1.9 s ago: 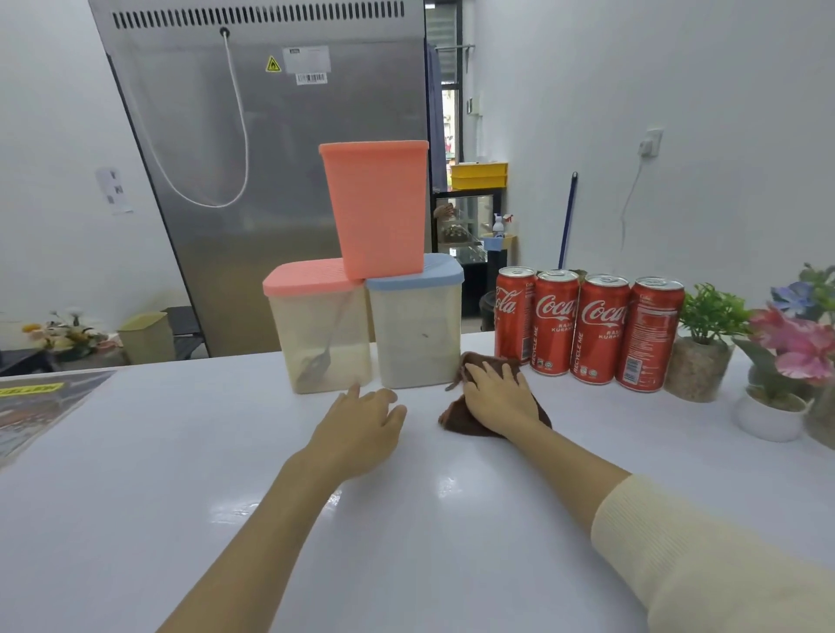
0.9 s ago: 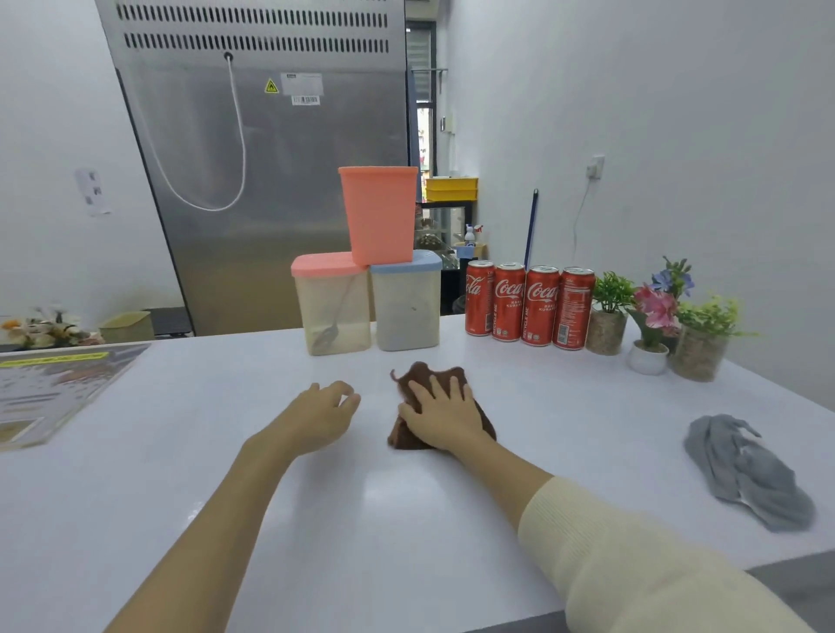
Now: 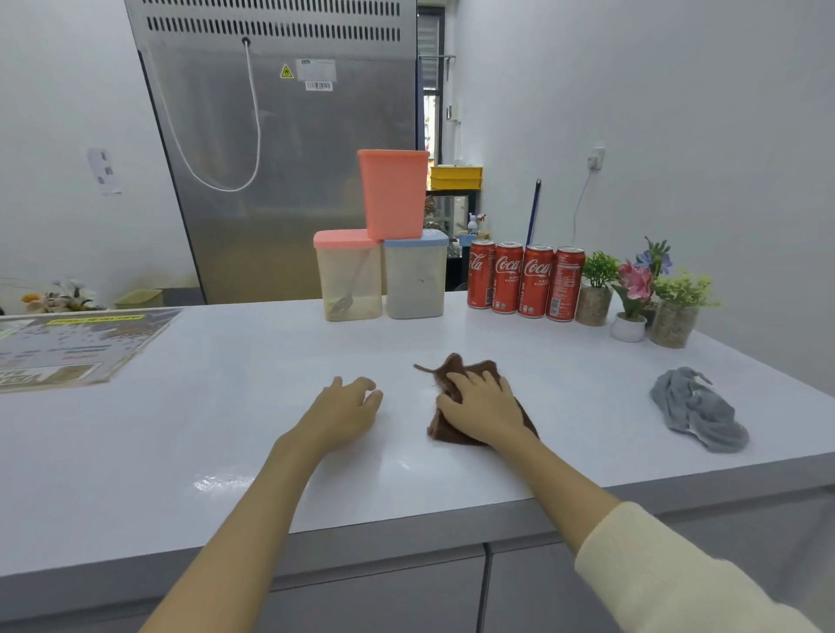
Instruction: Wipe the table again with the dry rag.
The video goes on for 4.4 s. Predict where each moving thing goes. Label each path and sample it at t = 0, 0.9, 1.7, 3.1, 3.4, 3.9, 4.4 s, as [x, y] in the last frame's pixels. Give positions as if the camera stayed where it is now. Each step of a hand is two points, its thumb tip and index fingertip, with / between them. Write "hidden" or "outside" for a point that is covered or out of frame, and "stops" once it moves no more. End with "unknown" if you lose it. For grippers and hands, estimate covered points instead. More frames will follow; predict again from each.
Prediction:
brown rag: [478, 403] [471, 409] [440, 346] [413, 390] [372, 438] [287, 429] [198, 443]
left hand: [377, 390]/[376, 386] [456, 381]/[454, 377] [476, 333]/[461, 320] [453, 374]/[436, 352] [408, 414]/[393, 383] [313, 406]/[298, 384] [244, 419]/[229, 400]
right hand: [442, 395]/[445, 376] [502, 332]/[487, 323] [500, 328]/[506, 313] [495, 336]/[498, 318] [462, 347]/[466, 320] [391, 363]/[393, 334] [324, 367]/[316, 360]

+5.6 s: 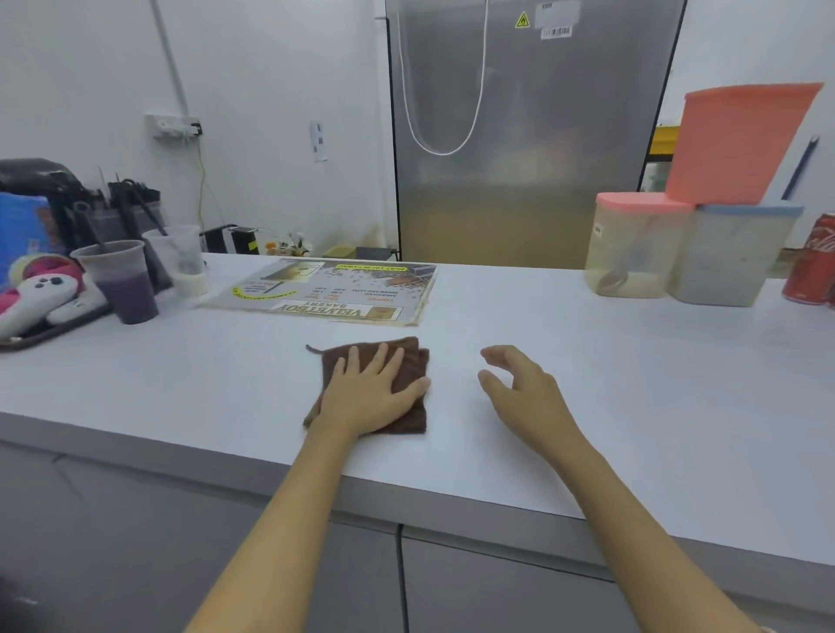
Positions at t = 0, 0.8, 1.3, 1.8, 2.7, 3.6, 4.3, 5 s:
brown rag: [372, 386] [369, 395] [368, 373] [309, 356] [392, 435] [485, 323] [522, 349] [567, 331]
left hand: [426, 379]/[405, 346] [401, 379]/[385, 348] [402, 368]/[398, 337] [340, 350]/[341, 325] [446, 426]/[448, 378] [515, 315]/[508, 299] [555, 342]/[553, 321] [612, 327]/[594, 307]
right hand: [484, 368]/[478, 347] [465, 360]/[459, 339] [410, 325]/[409, 309] [409, 334]/[413, 316] [452, 316]/[455, 302] [660, 327]/[661, 312] [665, 285]/[660, 272] [737, 285]/[733, 271]

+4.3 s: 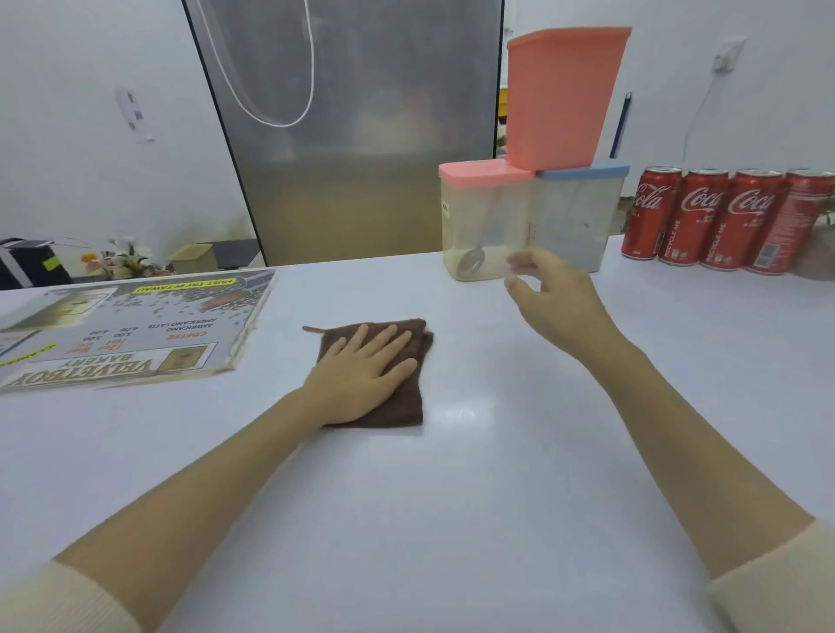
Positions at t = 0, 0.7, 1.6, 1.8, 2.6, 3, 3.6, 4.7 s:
brown rag: [372, 373] [426, 335] [487, 395] [419, 411] [362, 294] [380, 275] [373, 283] [305, 353]
left hand: [407, 359]/[406, 328] [470, 323]/[452, 299] [540, 396]/[542, 352] [455, 399]/[461, 358] [386, 285]/[383, 267] [406, 265]/[408, 251] [394, 277]/[397, 260] [199, 324]/[205, 328]
right hand: [509, 277]/[504, 259] [581, 266]/[575, 248] [581, 288]/[572, 270] [538, 288]/[527, 272] [414, 330]/[450, 321] [412, 333]/[446, 303] [417, 332]/[454, 314] [252, 353]/[274, 328]

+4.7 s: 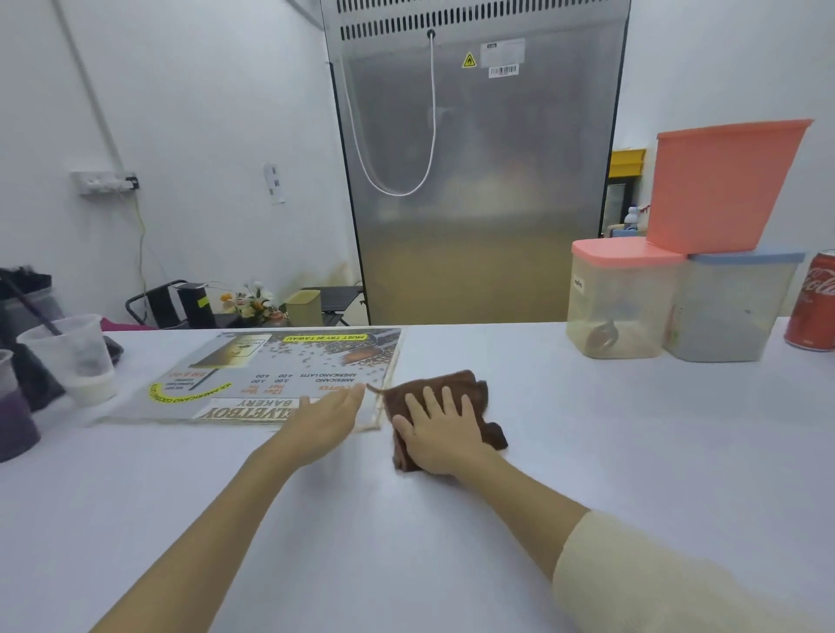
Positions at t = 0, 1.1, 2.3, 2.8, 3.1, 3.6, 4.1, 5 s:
brown rag: [442, 420] [746, 447] [701, 488] [709, 601] [791, 625] outside outside outside
left hand: [363, 386]/[357, 386] [588, 361]/[582, 363] [599, 389]/[587, 408] [560, 465]/[545, 453] [562, 506]/[547, 483] [605, 527]/[587, 500] [697, 521]/[658, 492] outside
right hand: [399, 416]/[412, 391] [690, 438]/[691, 403] [658, 492]/[624, 450] [649, 609]/[611, 534] [701, 595]/[677, 524] [761, 599]/[749, 529] outside outside

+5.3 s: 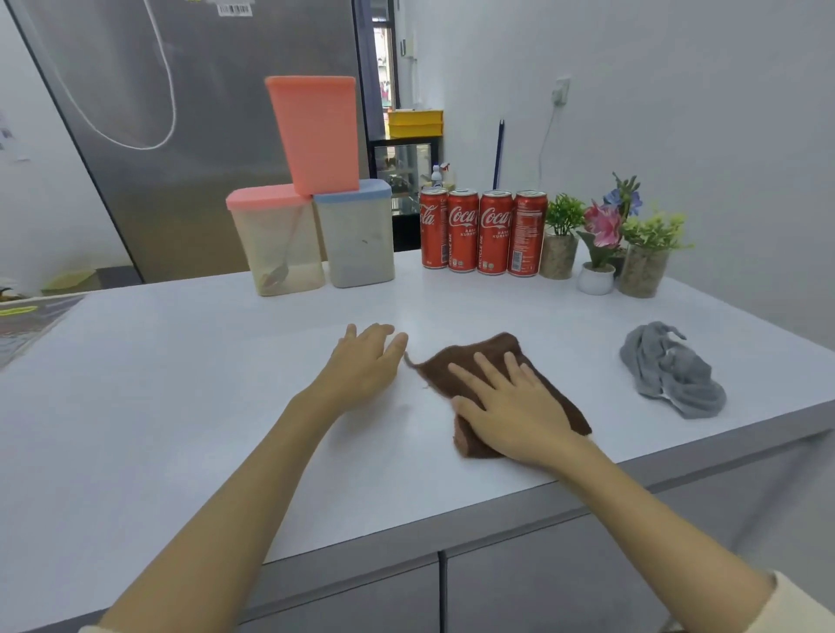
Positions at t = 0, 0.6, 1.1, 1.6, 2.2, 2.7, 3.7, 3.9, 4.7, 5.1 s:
brown rag: [497, 395] [407, 353] [356, 321] [379, 314] [427, 292] [419, 284] [395, 326] [399, 327] [438, 309] [454, 312]
left hand: [402, 336]/[393, 330] [323, 325]/[312, 320] [297, 291]/[297, 294] [339, 283]/[339, 284] [385, 277]/[386, 279] [386, 279]/[388, 279] [370, 284]/[379, 281] [404, 304]/[389, 313] [477, 296]/[476, 278] [494, 302]/[497, 280]
right hand: [455, 391]/[449, 355] [367, 354]/[368, 327] [317, 318]/[324, 301] [350, 311]/[352, 292] [408, 282]/[407, 271] [399, 271]/[405, 257] [377, 313]/[398, 292] [428, 299]/[446, 281] [495, 287]/[508, 272] [494, 289]/[503, 274]

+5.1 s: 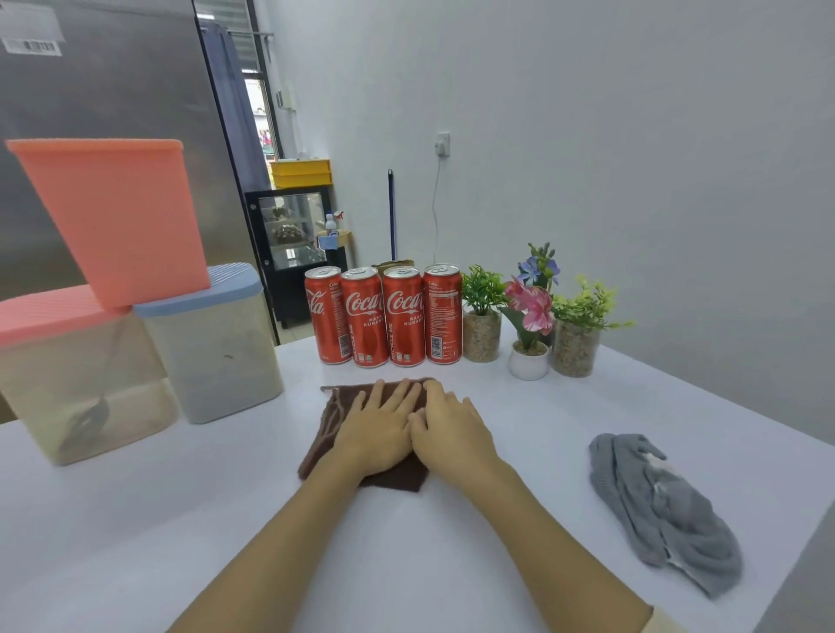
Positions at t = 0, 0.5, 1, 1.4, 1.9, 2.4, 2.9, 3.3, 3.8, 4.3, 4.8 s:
brown rag: [369, 433] [388, 442] [411, 441] [427, 432] [441, 413] [444, 444] [457, 475] [495, 502] [504, 503] [521, 470] [573, 455]
crumpled gray rag: [661, 509] [661, 509] [661, 509] [661, 509] [661, 509] [661, 509] [661, 509] [661, 509] [663, 517] [772, 467] outside
left hand: [420, 413]/[418, 378] [427, 419]/[441, 389] [456, 419]/[474, 393] [477, 418]/[488, 386] [486, 408]/[478, 366] [420, 386]/[420, 377] [351, 397]/[345, 394] [398, 399]/[393, 394] [527, 475]/[509, 478] [559, 459]/[522, 415] [615, 439]/[573, 400]
right hand: [418, 407]/[426, 379] [465, 390]/[475, 376] [483, 395]/[487, 373] [490, 391]/[498, 362] [495, 386]/[499, 364] [469, 392]/[475, 368] [409, 472]/[415, 424] [445, 512]/[441, 453] [600, 499]/[609, 433] [717, 452]/[727, 411] [806, 430]/[822, 407]

